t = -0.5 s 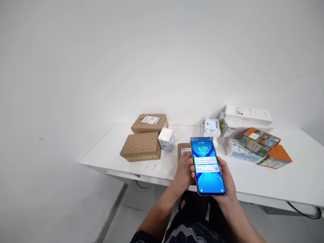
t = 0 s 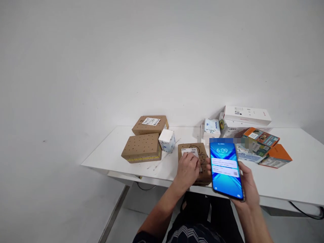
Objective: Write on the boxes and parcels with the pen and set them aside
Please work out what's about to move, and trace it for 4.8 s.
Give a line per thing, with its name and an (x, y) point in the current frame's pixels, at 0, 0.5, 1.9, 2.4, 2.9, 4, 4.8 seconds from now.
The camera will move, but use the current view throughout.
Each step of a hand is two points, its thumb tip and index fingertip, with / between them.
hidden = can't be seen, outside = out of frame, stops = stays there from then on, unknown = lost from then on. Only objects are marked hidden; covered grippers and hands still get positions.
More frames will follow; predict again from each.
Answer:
smartphone with illustrated case: (226, 169) (240, 177) (245, 179) stops
small brown cardboard parcel with label: (194, 161) (191, 153) (182, 128) stops
white and blue tissue pack: (212, 128) (212, 128) (216, 123) (210, 160) (199, 162) (198, 162) (198, 159)
left hand: (199, 162)/(199, 164) (191, 166)/(197, 157) (217, 135)/(213, 126) (201, 155)/(198, 146) (196, 173)/(191, 156) (196, 174)/(184, 150) (189, 156)/(185, 151)
right hand: (234, 161)/(216, 157) (233, 177)/(236, 170) (223, 171)/(221, 171) (224, 173)/(221, 172) (223, 173)/(221, 173) (223, 173)/(221, 173) (204, 174)/(203, 164)

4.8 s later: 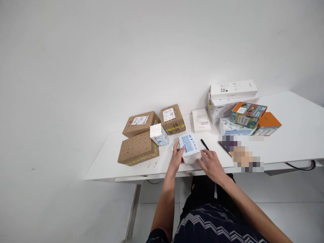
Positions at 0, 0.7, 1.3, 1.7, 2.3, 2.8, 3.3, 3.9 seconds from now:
black pen: (205, 145) (205, 145) (205, 145) (205, 145) (207, 147) (218, 144) (199, 144) (198, 146)
left hand: (182, 146)/(179, 141) (183, 153)/(184, 149) (184, 161)/(178, 146) (189, 161)/(178, 143) (189, 162)/(183, 151) (190, 162)/(192, 156) (188, 160)/(190, 156) (187, 161)/(190, 156)
right hand: (200, 159)/(198, 150) (199, 159)/(198, 148) (200, 162)/(201, 150) (200, 165)/(200, 155) (211, 153)/(213, 155) (205, 144)/(204, 143) (191, 148)/(192, 150) (190, 150)/(191, 151)

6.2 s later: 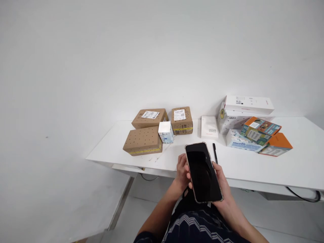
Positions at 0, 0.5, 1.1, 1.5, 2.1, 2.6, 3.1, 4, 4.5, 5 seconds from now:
smartphone with illustrated case: (203, 172) (203, 170) (206, 171) (245, 161) (243, 163) (244, 166) stops
white and blue tissue pack: hidden hidden hidden (197, 154) (197, 147) (182, 109) stops
flat white box: (209, 127) (209, 127) (209, 127) (209, 127) (209, 127) (209, 127) (210, 126) (194, 145) (199, 148) (199, 147)
left hand: (193, 164)/(196, 164) (193, 163)/(195, 164) (194, 165)/(196, 161) (194, 170)/(185, 147) (195, 152)/(189, 142) (178, 119)/(173, 115) (216, 137)/(209, 128) (202, 142)/(193, 132) (195, 149)/(189, 138) (191, 149)/(187, 142)
right hand: (209, 162)/(197, 164) (207, 161)/(199, 164) (213, 161)/(201, 162) (241, 168)/(244, 161) (234, 164)/(234, 160) (230, 169)/(228, 165) (224, 164)/(222, 163) stops

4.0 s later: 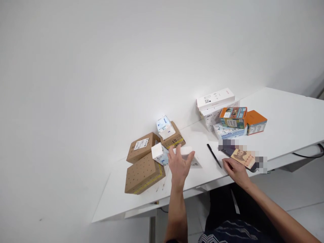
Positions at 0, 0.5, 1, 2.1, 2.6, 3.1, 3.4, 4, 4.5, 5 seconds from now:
black pen: (214, 156) (214, 156) (214, 156) (215, 151) (232, 150) (224, 150) (214, 148) (210, 151) (208, 150) (219, 151)
flat white box: (188, 157) (193, 157) (190, 158) (199, 171) (196, 166) (200, 166) stops
left hand: (191, 152)/(181, 146) (188, 162)/(180, 153) (183, 165)/(177, 159) (181, 157)/(182, 157) (177, 159)/(177, 158) (187, 175)/(180, 169) (189, 159)/(191, 167) (186, 156)/(189, 163) stops
right hand: (225, 162)/(223, 162) (224, 163)/(223, 163) (224, 163)/(222, 163) (216, 154)/(220, 159) (227, 151)/(227, 150) (216, 148)/(217, 149) (206, 145)/(205, 147) (204, 149)/(207, 154) (205, 148)/(207, 153) (218, 148)/(215, 146)

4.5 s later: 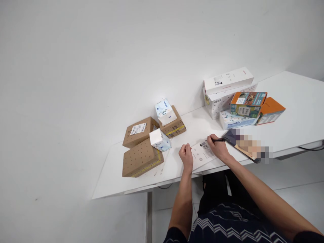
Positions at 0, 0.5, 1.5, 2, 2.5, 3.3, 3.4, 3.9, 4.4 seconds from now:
smartphone with illustrated case: (246, 146) (246, 146) (244, 144) (248, 159) (216, 169) (214, 164) stops
black pen: (217, 140) (231, 143) (222, 149) stops
right hand: (208, 137)/(211, 142) (223, 137)/(219, 135) (237, 148)/(241, 138) (250, 150)/(234, 148) (217, 157)/(204, 161) (215, 153)/(202, 156) (215, 152)/(202, 156) (215, 151)/(202, 154) (215, 151)/(201, 151)

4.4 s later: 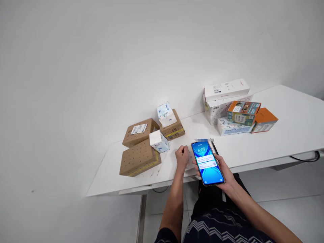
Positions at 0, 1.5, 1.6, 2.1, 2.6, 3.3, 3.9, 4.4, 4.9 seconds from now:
smartphone with illustrated case: (208, 163) (241, 149) (242, 150) (249, 152) stops
flat white box: (191, 160) (134, 156) (127, 160) (132, 156) (129, 158) stops
colorful printed orange carton: (244, 113) (244, 113) (244, 113) (244, 113) (216, 134) (199, 159) (196, 160) (197, 158) (200, 166)
left hand: (187, 146)/(186, 154) (140, 165)/(126, 156) (133, 160)/(119, 156) (129, 159)/(125, 155) (178, 165)/(177, 159) (194, 167)/(193, 157) (198, 169)/(193, 155) (195, 159)/(190, 151) (190, 154)/(196, 154)
right hand: (210, 154)/(198, 154) (241, 152)/(239, 144) (244, 150)/(242, 142) (245, 120)/(262, 102) (220, 144)/(230, 121) (198, 165)/(194, 152) (203, 167)/(203, 149) (213, 173)/(214, 157) (208, 173)/(205, 157)

